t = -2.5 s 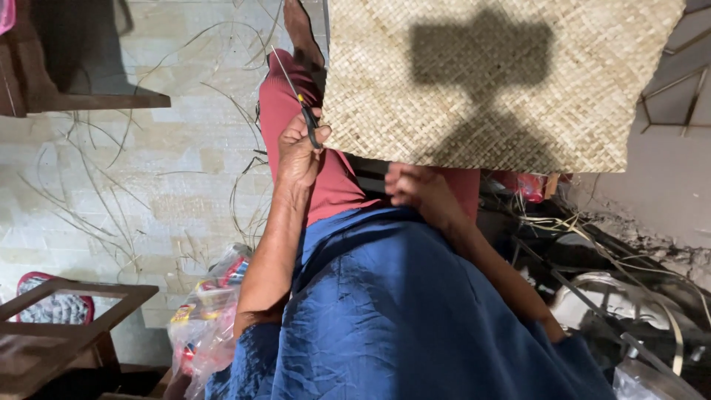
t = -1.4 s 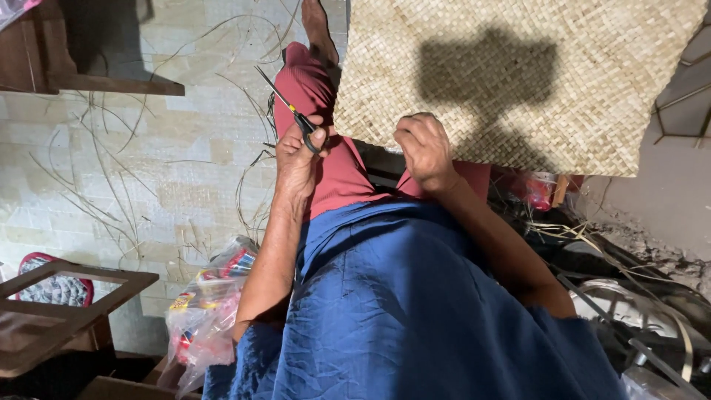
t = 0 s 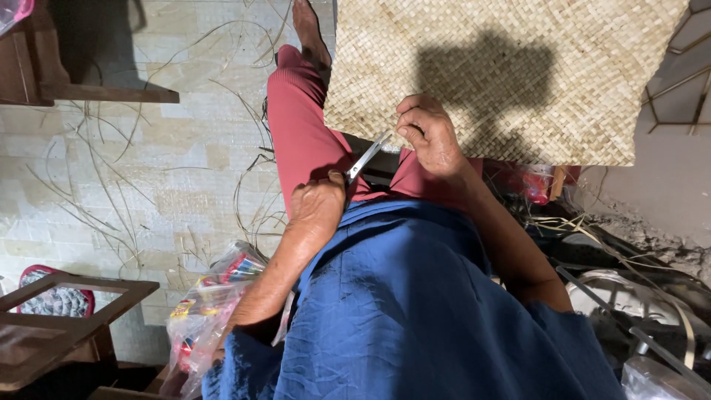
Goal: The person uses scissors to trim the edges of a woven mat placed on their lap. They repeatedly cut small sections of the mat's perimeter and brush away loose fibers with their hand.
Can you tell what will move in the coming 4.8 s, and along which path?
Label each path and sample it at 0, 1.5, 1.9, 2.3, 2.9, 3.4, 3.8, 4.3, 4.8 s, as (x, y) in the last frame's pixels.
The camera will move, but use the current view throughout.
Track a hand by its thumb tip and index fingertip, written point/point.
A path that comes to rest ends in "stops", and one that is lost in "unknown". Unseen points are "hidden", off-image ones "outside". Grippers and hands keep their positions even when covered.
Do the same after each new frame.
black-handled scissors: (361, 164) (348, 133) (298, 109) (299, 107) (342, 141) (332, 149) (301, 115) (305, 112) (307, 111)
left hand: (336, 197)/(333, 175) (345, 167)/(335, 154) (325, 126)/(314, 119) (324, 127)/(313, 119) (340, 180)/(331, 159) (347, 164)/(336, 150) (329, 128)/(318, 121) (336, 135)/(323, 121) (338, 135)/(325, 119)
right hand: (396, 126)/(398, 129) (422, 106)/(410, 115) (400, 129)/(391, 119) (395, 132)/(393, 133) (393, 135)/(394, 134) (413, 115)/(408, 123) (393, 188)/(387, 180) (383, 149)/(382, 151) (374, 152)/(370, 151)

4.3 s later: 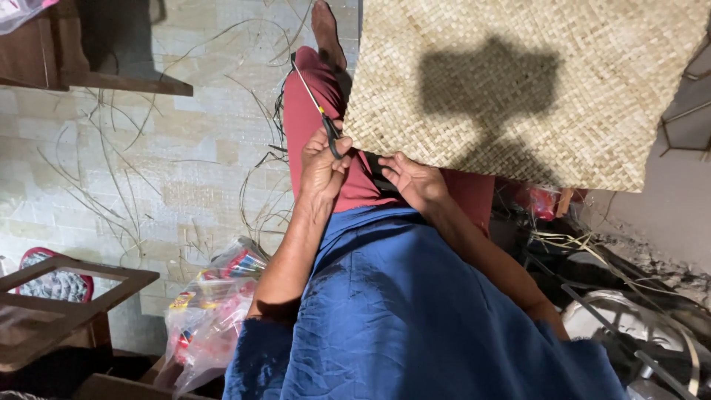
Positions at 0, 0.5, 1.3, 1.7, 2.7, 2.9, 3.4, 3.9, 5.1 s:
black-handled scissors: (323, 114) (325, 114) (328, 129) (341, 137) (339, 130) (334, 121) (315, 104) (304, 107) (346, 108)
woven straw mat: (518, 87) (520, 87) (521, 85) (519, 86) (496, 94) (489, 94) (470, 85) (443, 72) (430, 66)
left hand: (352, 140)/(340, 124) (354, 140)/(342, 123) (369, 142)/(353, 131) (386, 150)/(361, 132) (382, 139)/(359, 134) (380, 133)/(353, 127) (362, 120)/(336, 109) (347, 110)/(328, 108) (385, 120)/(367, 122)
right hand: (396, 156)/(395, 158) (387, 158)/(383, 156) (415, 153)/(412, 157) (414, 154)/(412, 158) (392, 152)/(389, 153) (419, 153)/(417, 155) (490, 159)/(502, 156) (496, 164)/(498, 169) (504, 188)/(505, 190)

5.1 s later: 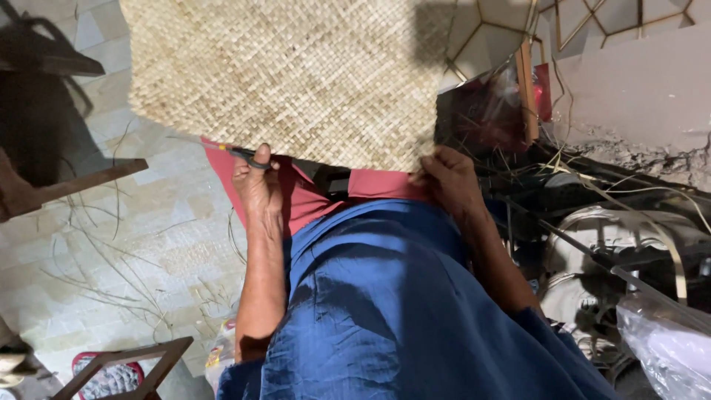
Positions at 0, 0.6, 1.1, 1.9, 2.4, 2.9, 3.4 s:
black-handled scissors: (228, 149) (233, 156) (238, 172) (189, 192) (177, 106) (293, 60) (287, 66)
woven straw mat: (289, 76) (282, 81) (270, 82) (248, 94) (380, 39) (379, 38) (368, 34)
left hand: (272, 143)/(257, 152) (280, 155)/(262, 161) (281, 155)/(258, 165) (239, 188)/(211, 196) (223, 84)/(170, 75) (324, 69)/(286, 35) (307, 71)/(268, 39)
right hand: (420, 159)/(422, 159) (410, 149)/(415, 144) (347, 169)/(346, 154) (382, 81)/(393, 82) (409, 93)/(416, 110) (341, 114)/(348, 124) (400, 94)/(400, 94)

